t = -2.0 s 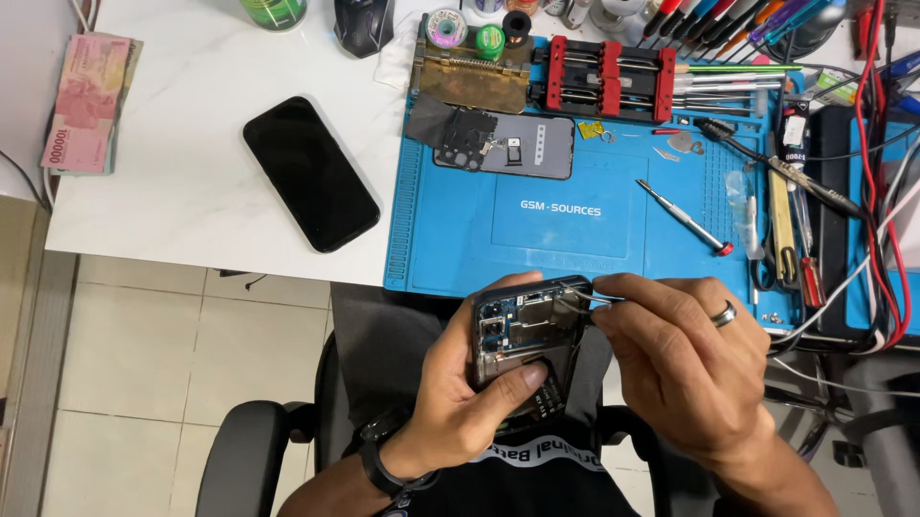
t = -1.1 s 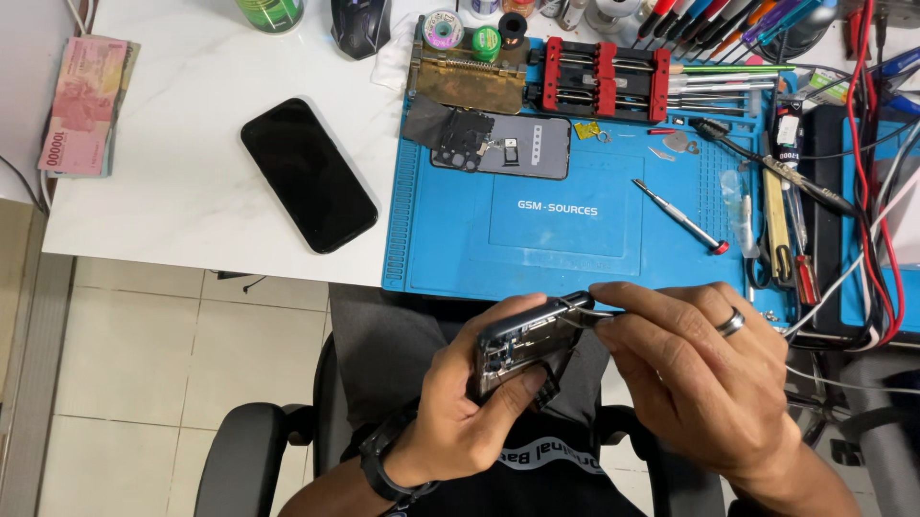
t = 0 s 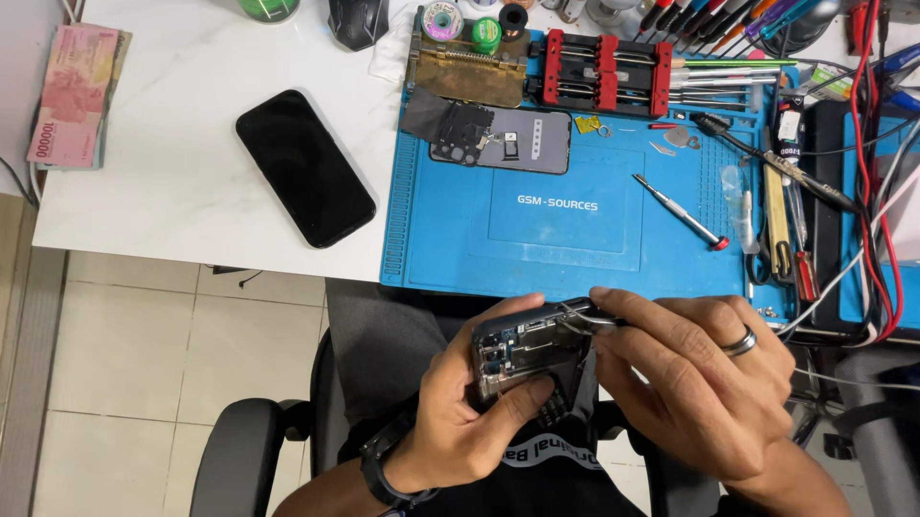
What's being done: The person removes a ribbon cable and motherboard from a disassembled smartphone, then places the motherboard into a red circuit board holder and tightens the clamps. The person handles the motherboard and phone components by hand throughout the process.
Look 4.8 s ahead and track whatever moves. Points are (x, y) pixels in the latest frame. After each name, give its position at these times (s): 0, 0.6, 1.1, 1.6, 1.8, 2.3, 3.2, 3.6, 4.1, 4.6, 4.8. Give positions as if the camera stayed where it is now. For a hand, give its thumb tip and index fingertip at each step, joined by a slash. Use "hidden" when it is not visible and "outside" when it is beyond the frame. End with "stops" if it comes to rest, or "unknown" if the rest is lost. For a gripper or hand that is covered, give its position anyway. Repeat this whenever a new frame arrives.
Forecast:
opened smartphone chassis with battery: (532, 363) (526, 368) (523, 364) (505, 415) (492, 438) (491, 429) (492, 420) stops
blue phone motherboard: (529, 343) (525, 324) (523, 319) (508, 357) (493, 374) (494, 370) (496, 364) (492, 367) (488, 364) stops
curved metal tweezers: (592, 322) (583, 317) (579, 306) (559, 332) (558, 352) (539, 429) (525, 420) (529, 425) (519, 422) (551, 419) (553, 414)
left hand: (546, 383)/(534, 301) (544, 370)/(518, 271) (541, 366)/(516, 268) (513, 404)/(498, 302) (488, 441)/(478, 328) (485, 443)/(474, 326) (488, 434)/(470, 317) (484, 435)/(473, 328) (481, 434)/(469, 325) stops
right hand: (602, 335)/(608, 330) (602, 330)/(595, 320) (595, 309)/(587, 309) (565, 336)/(568, 330) (576, 362)/(573, 355) (531, 445)/(521, 427) (531, 433)/(524, 428) (534, 432)/(533, 412) (545, 443)/(528, 427) (556, 431)/(554, 408) (558, 422)/(558, 401)

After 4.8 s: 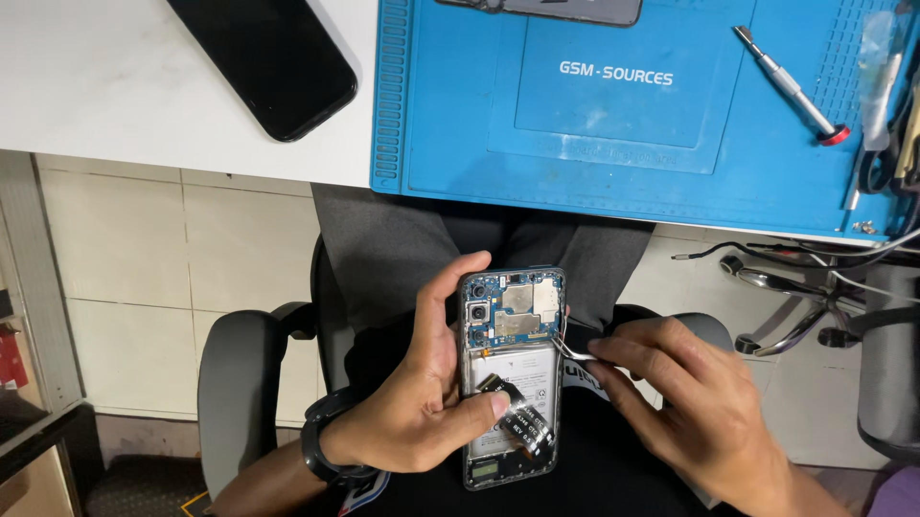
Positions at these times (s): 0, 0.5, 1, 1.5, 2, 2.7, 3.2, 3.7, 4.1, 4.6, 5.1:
opened smartphone chassis with battery: (512, 376) (512, 377) (514, 381) (522, 383) (520, 384) (523, 386) (519, 386) (519, 386) (520, 385) (527, 388) (523, 394)
blue phone motherboard: (513, 306) (514, 307) (517, 314) (525, 320) (524, 321) (527, 322) (523, 323) (523, 322) (523, 321) (528, 328) (520, 335)
curved metal tweezers: (589, 359) (589, 361) (590, 361) (659, 438) (616, 427) (588, 421) (576, 423) (579, 423) (592, 406) (624, 385) (597, 381)
left hand: (505, 396)/(484, 256) (505, 397)/(485, 256) (505, 400)/(487, 258) (512, 402)/(500, 263) (514, 403)/(502, 262) (518, 405)/(503, 264) (513, 406)/(500, 264) (514, 406)/(501, 263) (512, 403)/(498, 261) (523, 408)/(510, 265) (519, 415)/(509, 270)
right hand: (595, 367)/(597, 345) (592, 374)/(598, 353) (603, 366)/(604, 360) (580, 391)/(619, 327) (544, 363)/(549, 307) (570, 364)/(559, 321) (562, 379)/(562, 346) (567, 383)/(559, 342) (567, 352)/(582, 328) (555, 305)/(562, 285) (543, 318)/(545, 297)

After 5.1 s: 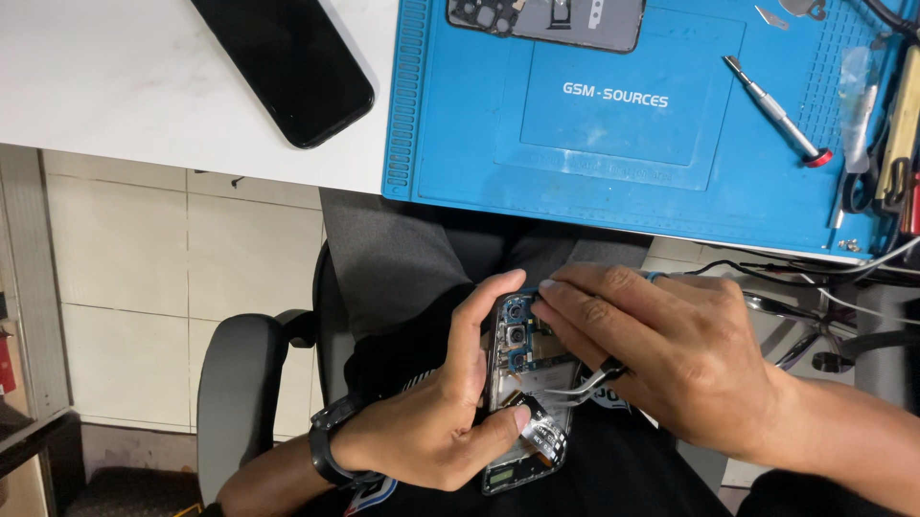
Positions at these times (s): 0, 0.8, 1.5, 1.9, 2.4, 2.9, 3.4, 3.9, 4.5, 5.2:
opened smartphone chassis with battery: (529, 391) (524, 384) (529, 387) (534, 391) (521, 380) (490, 343) (525, 324) (546, 347) (505, 380) (510, 372)
blue phone motherboard: (526, 335) (529, 327) (533, 326) (532, 332) (525, 314) (490, 275) (523, 259) (542, 281) (508, 316) (513, 308)
curved metal tweezers: (599, 378) (633, 401) (583, 414) (612, 385) (654, 249) outside (668, 374) (642, 329) (600, 327) (605, 357)
left hand: (524, 411)/(516, 273) (519, 406)/(506, 270) (525, 404)/(510, 268) (526, 409)/(515, 270) (515, 398)/(503, 259) (480, 351)/(438, 212) (513, 346)/(506, 230) (535, 372)/(524, 230) (492, 396)/(477, 258) (498, 387)/(481, 254)
right hand: (548, 318)/(551, 298) (559, 375)/(570, 303) (575, 377)/(576, 332) (544, 319)/(553, 287) (574, 219)/(601, 233) outside (561, 313)/(579, 250) (570, 308)/(566, 241) (644, 334)/(601, 300) (613, 378)/(601, 342)

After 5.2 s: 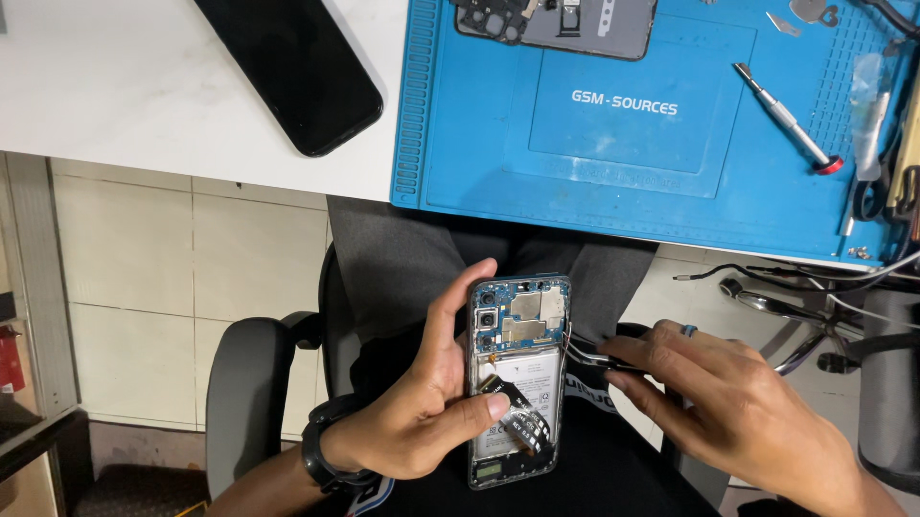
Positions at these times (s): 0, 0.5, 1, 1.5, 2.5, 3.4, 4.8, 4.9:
opened smartphone chassis with battery: (517, 381) (517, 382) (523, 387) (531, 396) (527, 383) (520, 382) (554, 343) (554, 341)
blue phone motherboard: (520, 316) (519, 317) (527, 331) (542, 348) (531, 330) (527, 326) (560, 278) (560, 276)
curved metal tweezers: (611, 363) (610, 359) (605, 372) (629, 397) (609, 379) (602, 379) (642, 406) (639, 406)
left hand: (506, 396)/(488, 261) (504, 398)/(488, 264) (500, 383)/(499, 276) (500, 399)/(517, 289) (527, 411)/(506, 277) (515, 370)/(503, 273) (556, 327)/(526, 211) (555, 325)/(525, 211)
right hand: (619, 384)/(608, 348) (620, 385)/(606, 345) (620, 390)/(618, 354) (638, 396)/(630, 363) (623, 405)/(614, 358) (601, 385)/(608, 354) (615, 318)/(612, 289) (608, 316)/(606, 291)

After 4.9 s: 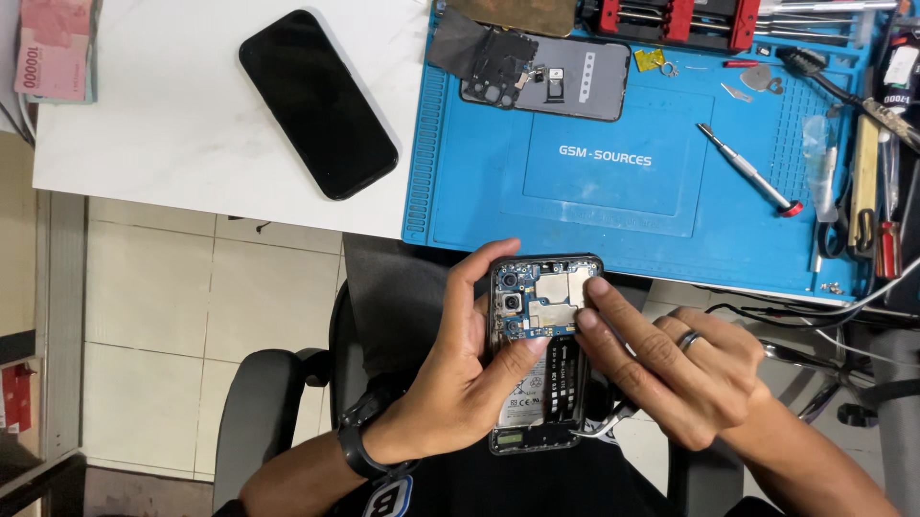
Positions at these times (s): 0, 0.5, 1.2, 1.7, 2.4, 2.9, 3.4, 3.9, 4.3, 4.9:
opened smartphone chassis with battery: (542, 355) (549, 352) (529, 393) (530, 392) (536, 399) (478, 154) (533, 76) (400, 39) (400, 53) (461, 70)
blue phone motherboard: (546, 299) (552, 304) (546, 353) (570, 365) (729, 316) (745, 286) (716, 262) (612, 203) (585, 198) (585, 198)
curved metal tweezers: (618, 414) (617, 407) (600, 421) (637, 417) (783, 278) (817, 253) (779, 262) (660, 232) (554, 74) (636, 25)
left hand: (542, 340)/(516, 244) (536, 349)/(520, 247) (516, 389)/(519, 294) (518, 390)/(526, 296) (524, 407)/(527, 313) (460, 165)/(439, 97) (542, 71)/(584, 26) (408, 14)/outside (426, 23)/(427, 3) (449, 128)/(459, 28)
right hand: (590, 335)/(586, 311) (572, 339)/(585, 311) (552, 388)/(574, 335) (575, 404)/(613, 348) (766, 345)/(719, 282) (788, 314)/(754, 256) (762, 287)/(726, 250) (607, 232)/(646, 199) (541, 91)/(537, 49) (599, 55)/(616, 5)

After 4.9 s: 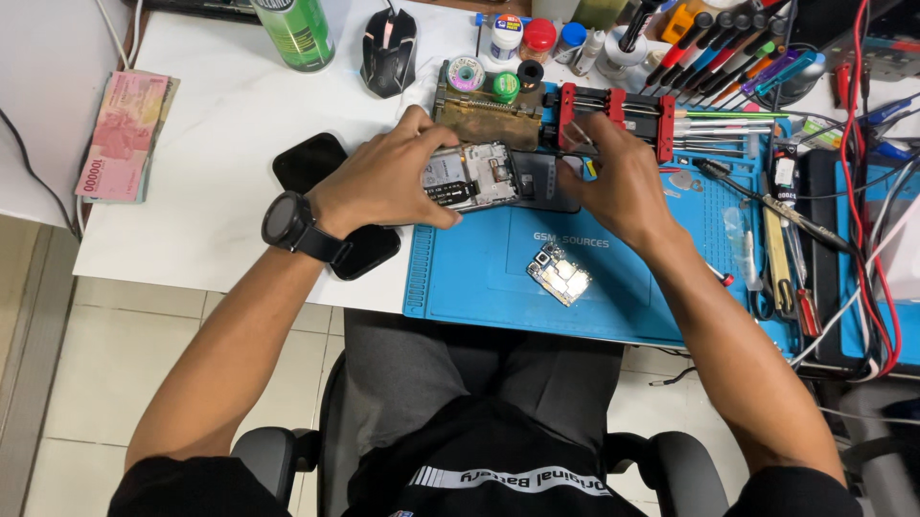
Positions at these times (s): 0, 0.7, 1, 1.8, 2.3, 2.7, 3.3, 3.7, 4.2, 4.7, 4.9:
opened smartphone chassis with battery: (453, 178) (495, 183) (496, 182) (504, 179) stops
blue phone motherboard: (559, 273) (559, 273) (559, 273) (559, 273) (559, 273) (559, 273) (559, 273) (561, 274) (581, 300) (563, 286) (561, 286)
curved metal tweezers: (584, 145) (638, 160) (639, 203) (657, 264) (708, 302) stops
left hand: (445, 222)/(451, 149) (491, 220)/(505, 160) (490, 219)/(503, 159) (473, 353)/(480, 321) (451, 491)/(443, 465) (438, 459)/(432, 456) (480, 434)/(470, 417) (512, 390)/(516, 385) (562, 343)/(533, 241) (533, 296)/(527, 275) (531, 292)/(526, 271)
right hand: (558, 166)/(567, 133) (603, 174)/(607, 149) (600, 209)/(604, 180) (638, 274)/(644, 245) (650, 362)/(649, 344) outside/(557, 492) (539, 466)/(547, 459) (561, 307)/(590, 252) (582, 341)/(640, 292) (568, 307)/(595, 279) (571, 310)/(595, 280)

